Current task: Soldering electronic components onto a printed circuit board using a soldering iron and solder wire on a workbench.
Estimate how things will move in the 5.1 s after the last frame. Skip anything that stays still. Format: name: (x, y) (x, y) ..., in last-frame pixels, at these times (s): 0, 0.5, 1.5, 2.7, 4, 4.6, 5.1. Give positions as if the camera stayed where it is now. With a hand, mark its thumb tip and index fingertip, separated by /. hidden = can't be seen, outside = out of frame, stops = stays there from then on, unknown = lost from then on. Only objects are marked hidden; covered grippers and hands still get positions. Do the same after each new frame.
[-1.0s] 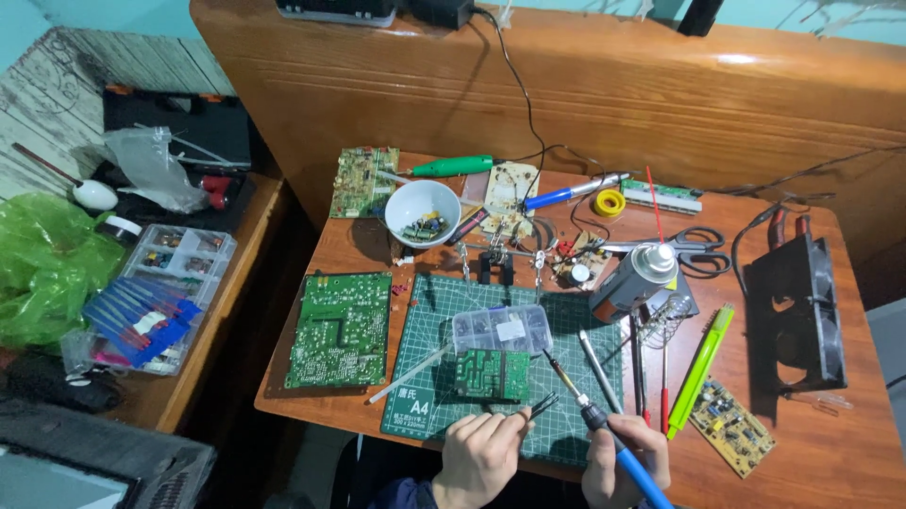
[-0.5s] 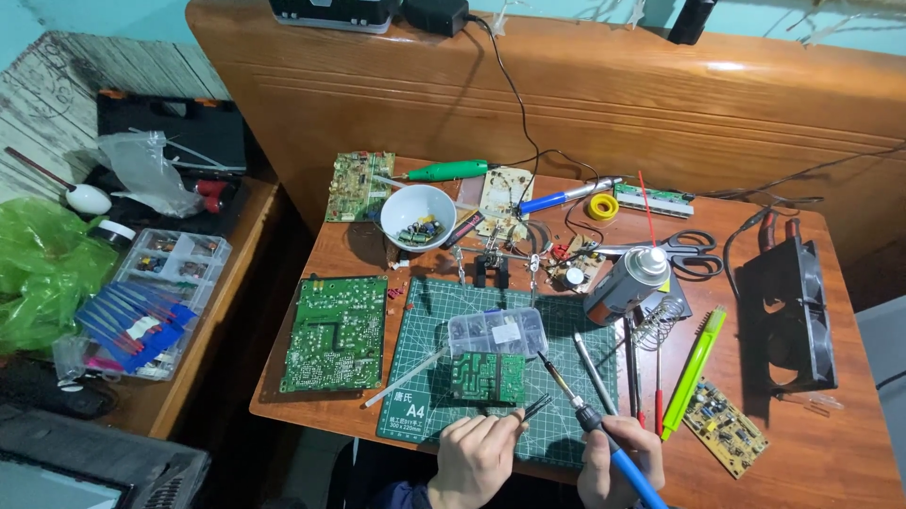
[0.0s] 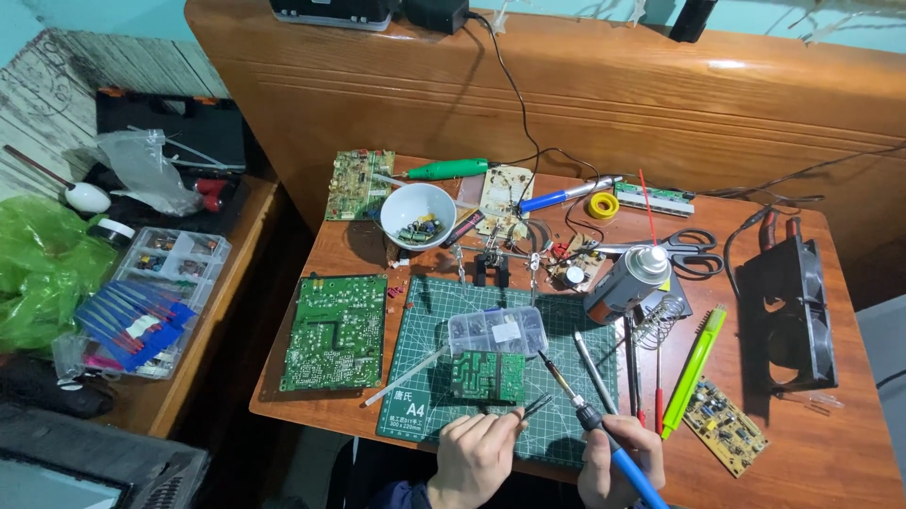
blue-handled soldering iron: (596, 427) (598, 428) (597, 427) (598, 427) (588, 441) (587, 444) (579, 446)
black tweezers: (534, 407) (534, 406) (532, 408) (533, 408) (490, 405) (490, 406) (460, 394)
left hand: (525, 420)/(517, 423) (525, 419)/(519, 421) (522, 420)/(520, 417) (524, 420)/(521, 418) (487, 415)/(483, 401) (485, 416)/(483, 401) (483, 403)/(453, 408)
right hand: (600, 427)/(610, 423) (601, 428)/(610, 424) (598, 429)/(609, 423) (598, 426)/(610, 422) (595, 434)/(596, 446) (586, 432)/(588, 444) (577, 436)/(581, 446)

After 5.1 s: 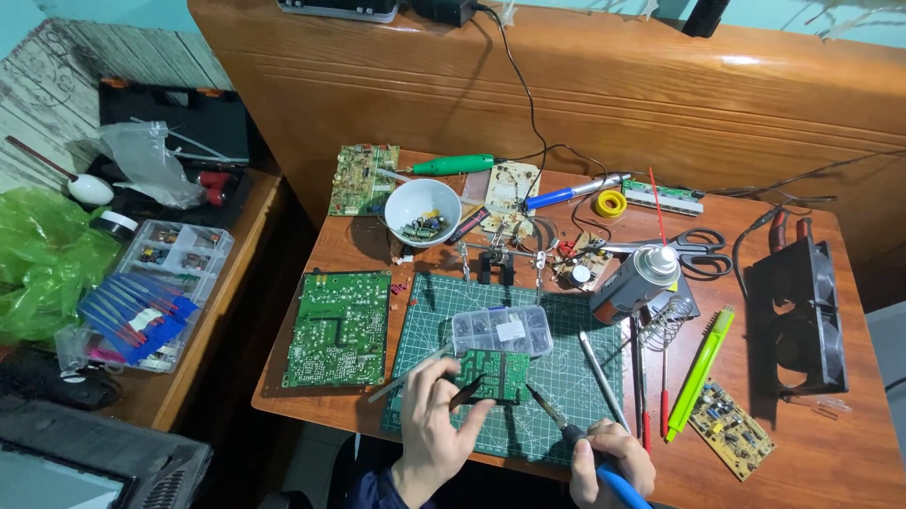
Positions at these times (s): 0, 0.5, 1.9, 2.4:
black tweezers: (464, 393) (484, 392) stops

